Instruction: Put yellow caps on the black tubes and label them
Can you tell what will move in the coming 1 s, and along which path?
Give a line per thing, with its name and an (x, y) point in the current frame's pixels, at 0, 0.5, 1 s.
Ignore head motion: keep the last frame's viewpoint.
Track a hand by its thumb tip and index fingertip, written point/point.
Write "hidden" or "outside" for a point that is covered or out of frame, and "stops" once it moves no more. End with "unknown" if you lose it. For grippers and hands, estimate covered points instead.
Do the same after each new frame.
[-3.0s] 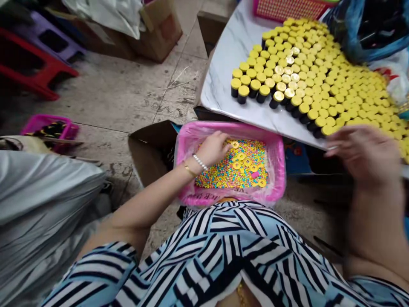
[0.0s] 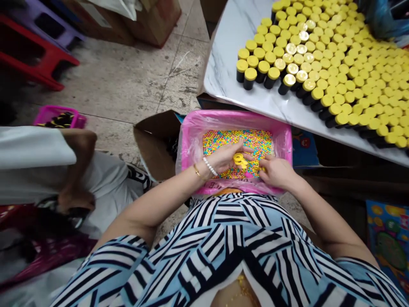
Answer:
bunch of yellow plastic rings: (240, 160) (237, 149) (239, 150)
left hand: (247, 141)/(252, 155) (243, 145)/(242, 146) (243, 146)/(242, 149)
right hand: (262, 169)/(263, 170) (259, 154)/(256, 148) (260, 149)/(257, 146)

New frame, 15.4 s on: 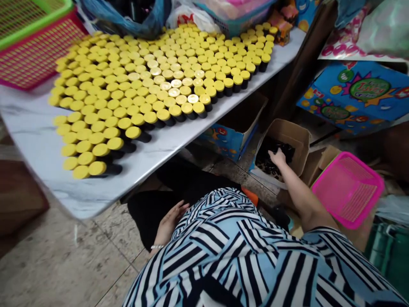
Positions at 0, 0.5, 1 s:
blue printed cardboard box: (235, 130) (235, 136) (229, 140)
left hand: (181, 208)/(183, 202) (175, 212)/(178, 207) (173, 210)/(177, 204)
right hand: (269, 150)/(273, 149) (246, 129)/(247, 130) (230, 129)/(231, 127)

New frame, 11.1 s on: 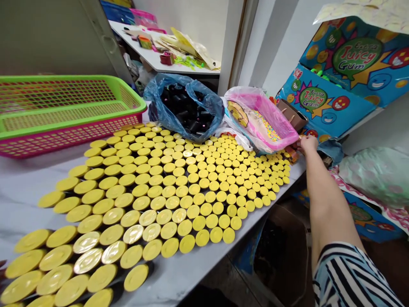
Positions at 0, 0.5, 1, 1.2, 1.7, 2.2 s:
small stack of labels: hidden (271, 267) outside outside outside outside

